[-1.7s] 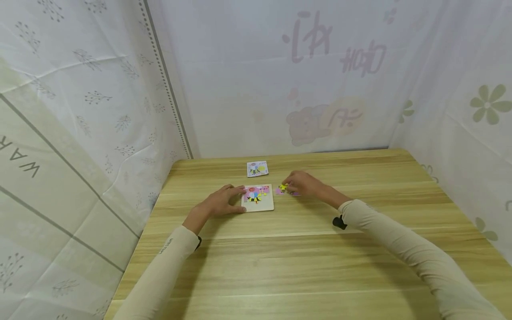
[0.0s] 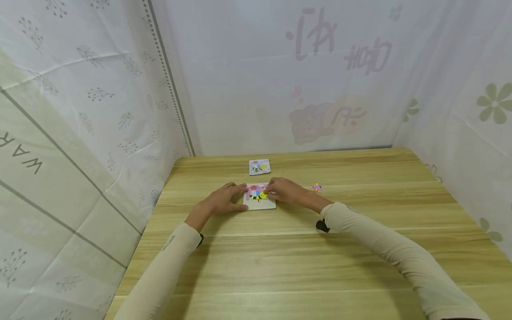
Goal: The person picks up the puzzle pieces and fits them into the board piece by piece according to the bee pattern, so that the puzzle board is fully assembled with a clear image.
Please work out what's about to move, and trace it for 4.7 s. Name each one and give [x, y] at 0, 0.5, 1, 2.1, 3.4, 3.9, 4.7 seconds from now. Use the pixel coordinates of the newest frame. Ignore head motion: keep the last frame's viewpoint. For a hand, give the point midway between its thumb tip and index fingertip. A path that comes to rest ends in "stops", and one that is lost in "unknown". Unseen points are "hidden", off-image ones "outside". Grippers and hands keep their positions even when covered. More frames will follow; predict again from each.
pink puzzle piece with bee tail: hidden hidden [283, 189] [277, 189] [253, 201] stops
right hand: [261, 196] [262, 195] [276, 191] [273, 190] [250, 202] [246, 205] [244, 206]

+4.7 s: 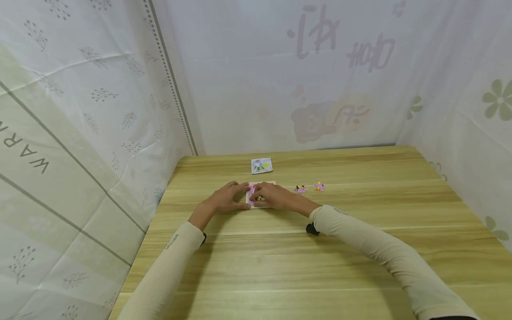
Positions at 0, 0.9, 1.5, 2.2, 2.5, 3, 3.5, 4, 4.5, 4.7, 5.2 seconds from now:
pink puzzle piece with bee legs: [300, 188] hidden hidden [300, 190] [295, 190] [286, 192] [276, 194] [266, 199] [260, 202] stops
right hand: [246, 204] [264, 196] [284, 192] [294, 191] [291, 193] [281, 193] [272, 195] [261, 200] [256, 204] stops

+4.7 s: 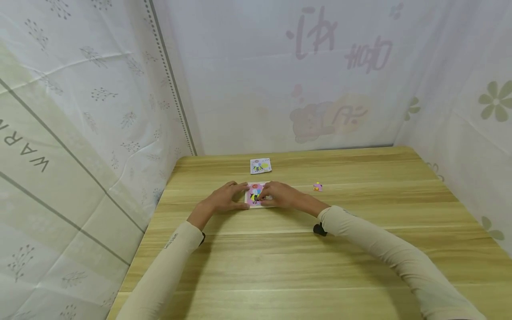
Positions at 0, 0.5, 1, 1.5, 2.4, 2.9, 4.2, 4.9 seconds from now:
pink puzzle piece with orange spots: [318, 187] [318, 187] [318, 187] [318, 187] [318, 187] hidden [318, 188] [307, 188]
right hand: [254, 204] [253, 204] [254, 204] [254, 203] [272, 195] [286, 191] [312, 188] [300, 190]

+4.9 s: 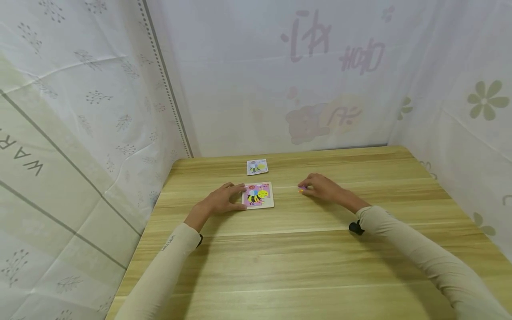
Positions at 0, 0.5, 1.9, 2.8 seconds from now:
pink puzzle piece with orange spots: [303, 188] [291, 191] [267, 201] [265, 203]
right hand: [296, 191] [285, 194] [263, 202] [259, 204]

